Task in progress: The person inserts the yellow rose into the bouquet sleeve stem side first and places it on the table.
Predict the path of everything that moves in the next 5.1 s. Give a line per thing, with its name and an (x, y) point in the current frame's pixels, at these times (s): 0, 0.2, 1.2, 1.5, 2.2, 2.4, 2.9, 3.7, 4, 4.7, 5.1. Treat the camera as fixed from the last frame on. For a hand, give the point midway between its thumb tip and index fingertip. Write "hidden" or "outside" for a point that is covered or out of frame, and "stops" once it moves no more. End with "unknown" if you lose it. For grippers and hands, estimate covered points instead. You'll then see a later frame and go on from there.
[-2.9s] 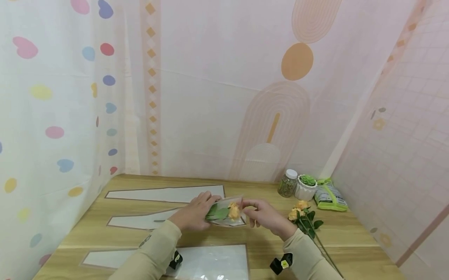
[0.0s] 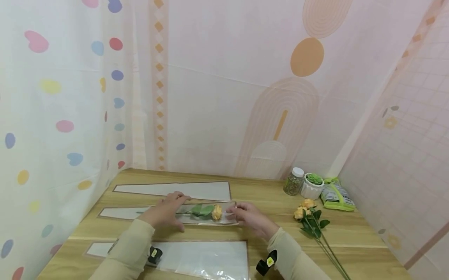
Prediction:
clear tapered bouquet sleeve: (181, 257) (181, 257) (190, 257) (193, 256) (189, 257) (186, 259) (181, 254) (178, 227) (178, 222) (179, 214) (177, 214)
left hand: (179, 212) (179, 210) (180, 243) (180, 244) (197, 244) (210, 240) (225, 229) (219, 218) (218, 216) (225, 231) (218, 227)
right hand: (220, 209) (223, 208) (233, 244) (232, 235) (228, 226) (226, 226) (226, 213) (228, 211) (228, 210) (218, 216) (220, 218)

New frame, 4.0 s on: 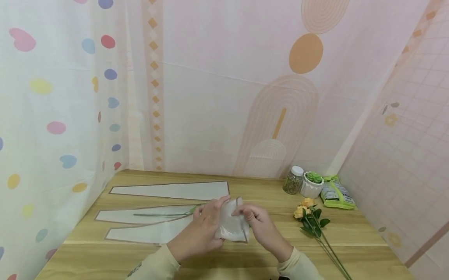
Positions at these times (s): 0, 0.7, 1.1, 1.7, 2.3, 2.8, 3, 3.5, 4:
clear tapered bouquet sleeve: (172, 231) (172, 224) (171, 223) (169, 224) (167, 229) (166, 234) (164, 235) stops
left hand: (217, 218) (224, 233) (216, 229) stops
right hand: (227, 212) (216, 218) (218, 219) (225, 234) (216, 226) (223, 234) (222, 231) (238, 215) (293, 205)

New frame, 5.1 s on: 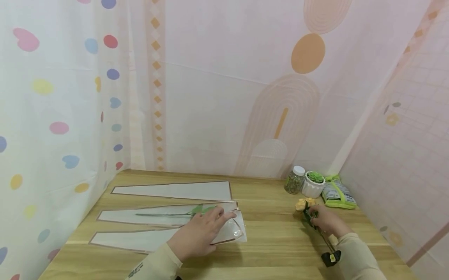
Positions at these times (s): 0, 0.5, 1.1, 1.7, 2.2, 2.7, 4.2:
yellow rose: (312, 222) (310, 214) (307, 204) (307, 196) (309, 192) (310, 191) (314, 188)
right hand: (298, 216) (293, 202) (294, 187) (298, 179) (302, 175) (305, 177) (306, 178)

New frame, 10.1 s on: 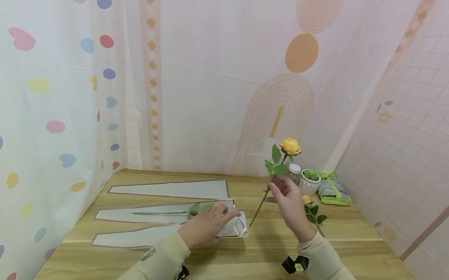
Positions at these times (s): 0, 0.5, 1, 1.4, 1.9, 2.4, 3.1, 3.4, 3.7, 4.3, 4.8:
yellow rose: (272, 182) (269, 183) (267, 187) (268, 188) (268, 189) (267, 191) (259, 192) (259, 195) (260, 196) (258, 198) (255, 200)
right hand: (259, 182) (255, 184) (255, 184) (269, 175) (273, 172) (273, 174) (271, 174) (277, 175) (279, 177) (279, 179) (276, 182)

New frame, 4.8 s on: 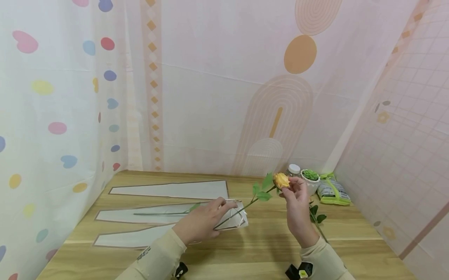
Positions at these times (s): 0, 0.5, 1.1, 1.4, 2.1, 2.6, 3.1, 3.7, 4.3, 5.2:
yellow rose: (255, 200) (251, 202) (249, 204) (247, 206) (242, 208) (238, 210) (236, 211) (233, 213) (230, 215) (226, 217)
right hand: (275, 182) (273, 186) (270, 189) (267, 193) (260, 199) (254, 202) (251, 204) (248, 205) (244, 206) (238, 209)

